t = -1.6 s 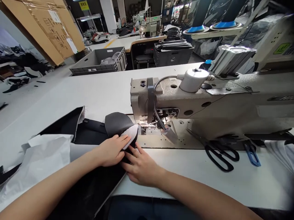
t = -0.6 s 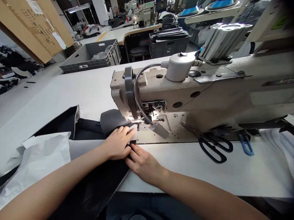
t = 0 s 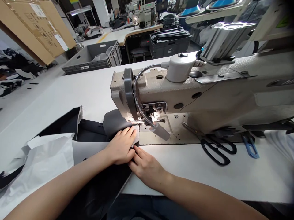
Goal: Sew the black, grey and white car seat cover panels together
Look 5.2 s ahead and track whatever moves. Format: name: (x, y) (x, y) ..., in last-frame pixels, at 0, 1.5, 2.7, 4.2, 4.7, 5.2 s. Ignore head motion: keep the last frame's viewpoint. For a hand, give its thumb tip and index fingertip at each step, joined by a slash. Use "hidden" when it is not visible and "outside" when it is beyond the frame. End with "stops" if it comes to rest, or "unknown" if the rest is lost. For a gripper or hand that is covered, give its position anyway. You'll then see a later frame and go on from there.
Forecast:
black, grey and white car seat cover: (77, 155) (78, 154) (83, 150) (70, 157) (77, 153) (85, 149)
left hand: (131, 149)/(137, 132) (136, 140)/(137, 134) (133, 133)/(135, 132) (105, 154)/(117, 140) unknown
right hand: (133, 162)/(129, 159) (137, 162)/(131, 156) (137, 155)/(130, 147) (137, 155)/(129, 147) unknown

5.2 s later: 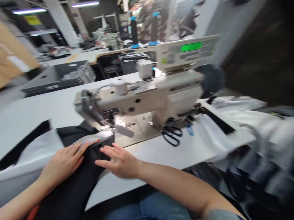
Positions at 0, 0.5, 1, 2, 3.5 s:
black, grey and white car seat cover: (53, 168) (28, 197) (51, 185) (49, 186) (49, 182)
left hand: (84, 155)/(90, 147) (80, 145)/(79, 147) (99, 158)/(106, 149) stops
right hand: (107, 164)/(96, 161) (99, 168)/(92, 162) (108, 178)/(97, 167) (108, 147)/(106, 150) (107, 171)/(103, 170)

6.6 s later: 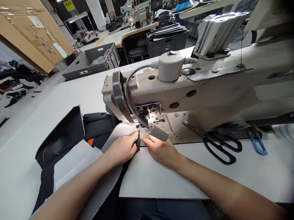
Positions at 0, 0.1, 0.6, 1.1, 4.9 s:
left hand: (133, 144)/(137, 139) (134, 143)/(136, 144) (133, 139)/(135, 141) (133, 137)/(134, 139) (129, 145)/(136, 140)
right hand: (150, 143)/(143, 141) (147, 148)/(140, 147) (144, 148)/(138, 144) (143, 147)/(136, 139) (131, 170)/(124, 162)

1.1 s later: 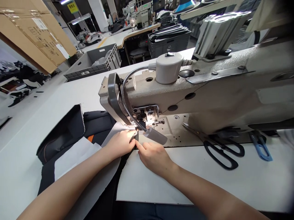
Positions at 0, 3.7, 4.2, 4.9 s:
black, grey and white car seat cover: (85, 159) (82, 169) (86, 169) (86, 171)
left hand: (131, 139)/(133, 140) (128, 146)/(134, 142) (125, 143)/(130, 142) (132, 143)/(133, 144)
right hand: (142, 149)/(135, 141) (129, 172)/(122, 164) (131, 166)/(125, 157) (131, 165)/(126, 158)

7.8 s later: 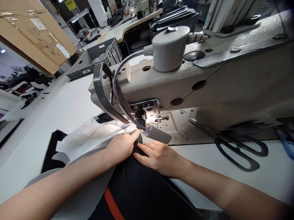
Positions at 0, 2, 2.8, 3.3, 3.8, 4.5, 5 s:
black, grey and white car seat cover: (106, 170) (107, 168) (107, 167) (108, 165) (106, 162) (108, 161) (109, 161)
left hand: (129, 142)/(136, 136) (129, 147)/(137, 139) (122, 147)/(134, 134) (124, 145)/(135, 132) (126, 145)/(136, 132) (129, 146)/(137, 136) (128, 144)/(137, 137)

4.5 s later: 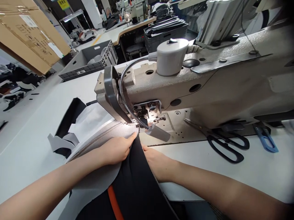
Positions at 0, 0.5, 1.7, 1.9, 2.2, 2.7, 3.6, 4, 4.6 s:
black, grey and white car seat cover: (108, 162) (109, 162) (103, 163) (101, 176) (98, 183) (92, 175) (87, 150) (89, 186) (103, 164)
left hand: (129, 146)/(136, 137) (128, 144)/(136, 138) (68, 170)/(79, 150) unknown
right hand: (138, 166)/(139, 170) (148, 160)/(134, 162) (143, 196)/(124, 191) (147, 173)/(129, 181) (107, 181)/(101, 173) (112, 178)/(96, 177) unknown

